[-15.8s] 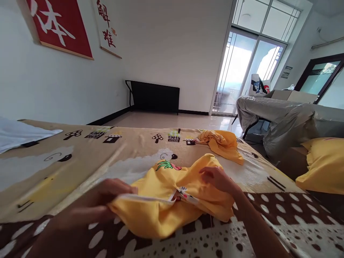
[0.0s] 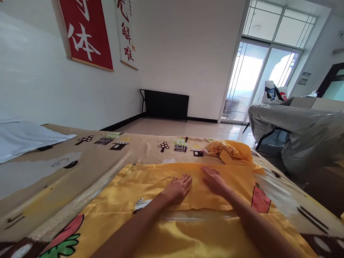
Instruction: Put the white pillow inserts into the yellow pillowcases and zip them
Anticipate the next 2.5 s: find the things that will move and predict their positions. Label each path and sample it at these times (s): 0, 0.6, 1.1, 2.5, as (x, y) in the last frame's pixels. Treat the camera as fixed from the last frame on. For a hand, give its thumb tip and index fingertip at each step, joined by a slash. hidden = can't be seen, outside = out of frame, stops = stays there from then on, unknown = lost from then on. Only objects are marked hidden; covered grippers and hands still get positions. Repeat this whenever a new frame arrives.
left hand: (187, 189)/(191, 180) (129, 186)/(133, 179) (145, 229)/(153, 209) outside/(175, 232)
right hand: (207, 178)/(205, 167) (255, 189)/(253, 179) (221, 246)/(215, 221) outside/(197, 231)

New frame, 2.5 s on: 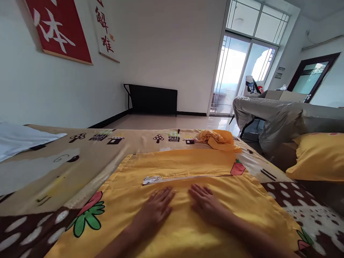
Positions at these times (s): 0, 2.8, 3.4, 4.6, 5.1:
left hand: (171, 208)/(175, 193) (215, 233)/(221, 221) (161, 200)/(165, 187) (132, 171)/(130, 165) (136, 172)/(139, 167)
right hand: (194, 206)/(191, 190) (186, 218)/(178, 205) (233, 182)/(228, 179) (208, 161)/(206, 156) (152, 170)/(151, 164)

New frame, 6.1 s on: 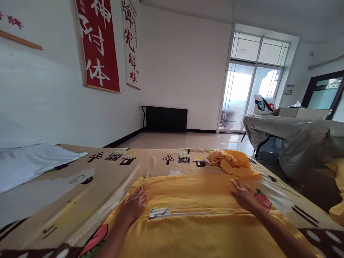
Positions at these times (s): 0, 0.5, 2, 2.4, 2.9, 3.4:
left hand: (146, 199)/(147, 190) (181, 212)/(186, 200) (209, 211)/(208, 202) (209, 212)/(209, 207) (208, 208)/(209, 207) (204, 204)/(207, 204)

